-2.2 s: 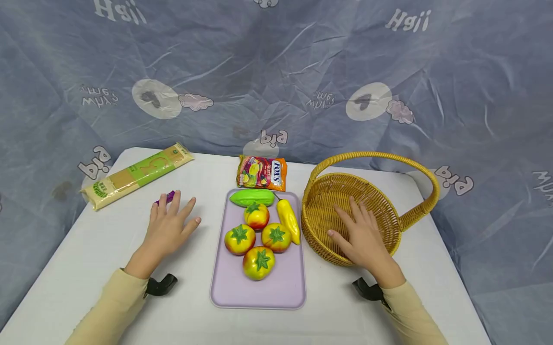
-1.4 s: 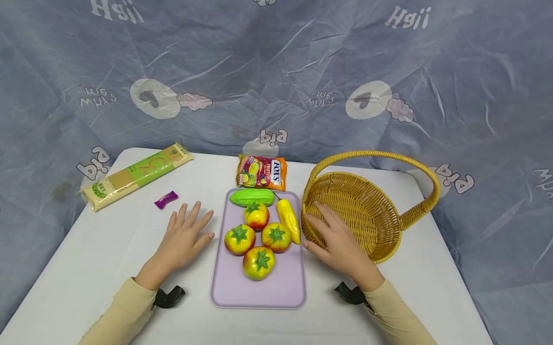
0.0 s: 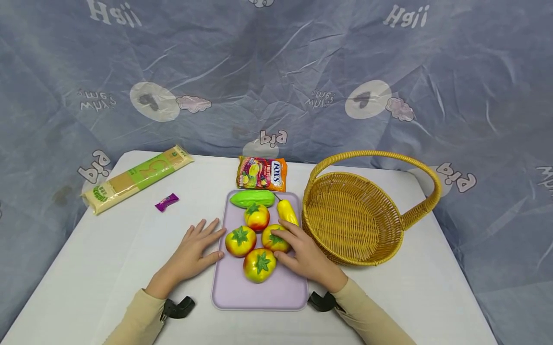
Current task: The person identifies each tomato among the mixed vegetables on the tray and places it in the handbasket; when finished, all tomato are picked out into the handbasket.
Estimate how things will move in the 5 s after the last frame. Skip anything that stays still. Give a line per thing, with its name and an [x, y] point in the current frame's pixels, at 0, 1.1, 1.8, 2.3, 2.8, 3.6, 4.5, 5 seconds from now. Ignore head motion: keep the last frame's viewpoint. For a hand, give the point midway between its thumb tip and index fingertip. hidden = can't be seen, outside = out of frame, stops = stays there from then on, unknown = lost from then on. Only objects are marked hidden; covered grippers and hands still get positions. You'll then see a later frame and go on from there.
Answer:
yellow-red tomato: [276, 239] [275, 239] [275, 239] [276, 237] [276, 238] [286, 229] [320, 210] [326, 206]
right hand: [279, 244] [279, 246] [279, 245] [280, 244] [281, 244] [293, 237] [328, 215] [333, 210]

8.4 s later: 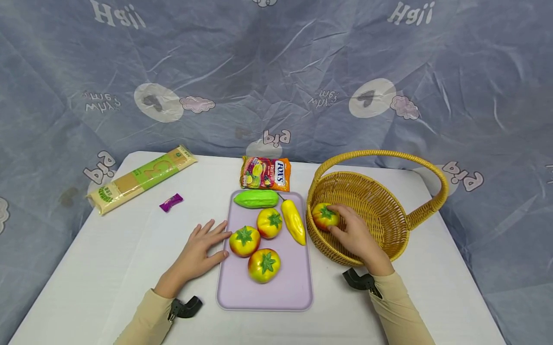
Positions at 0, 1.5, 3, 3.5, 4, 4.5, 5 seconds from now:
right hand: [336, 217] [336, 213] [290, 240] [277, 251] [272, 263] [272, 268] [272, 273]

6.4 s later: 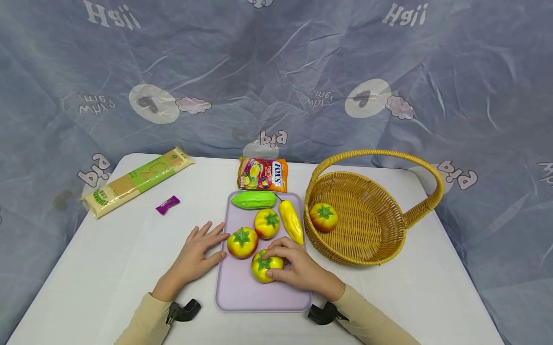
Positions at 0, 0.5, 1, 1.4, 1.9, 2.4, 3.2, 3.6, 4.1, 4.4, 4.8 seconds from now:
yellow-red tomato: [268, 266] [269, 264] [268, 263] [268, 264] [268, 264] [270, 262] [289, 246] [320, 230] [351, 215] [356, 212] [359, 212]
right hand: [271, 268] [271, 270] [271, 270] [271, 271] [272, 270] [274, 269] [297, 253] [325, 237] [357, 219] [363, 214] [366, 212]

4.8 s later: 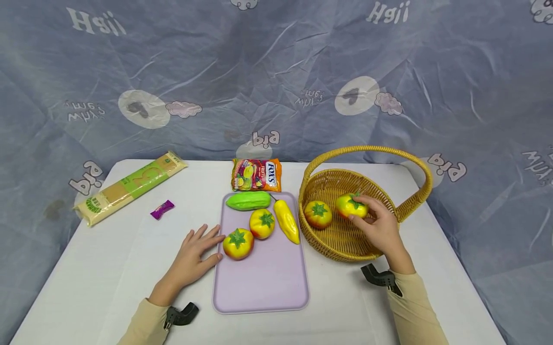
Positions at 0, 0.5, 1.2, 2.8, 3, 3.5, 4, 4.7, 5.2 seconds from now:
right hand: [359, 208] [361, 211] [356, 214] [358, 212] [358, 212] [358, 212] [358, 212] [355, 210] [345, 212]

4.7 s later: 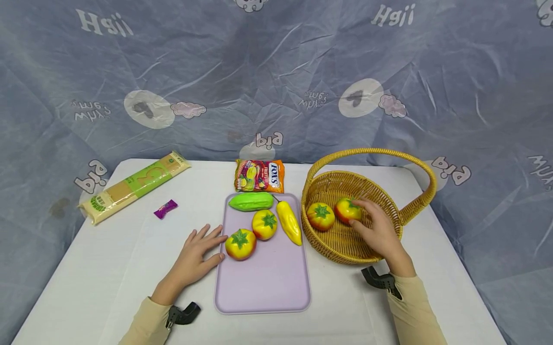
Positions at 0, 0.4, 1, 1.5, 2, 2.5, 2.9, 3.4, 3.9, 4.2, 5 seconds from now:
right hand: [358, 212] [348, 214] [308, 221] [278, 226] [274, 228] [268, 226] stops

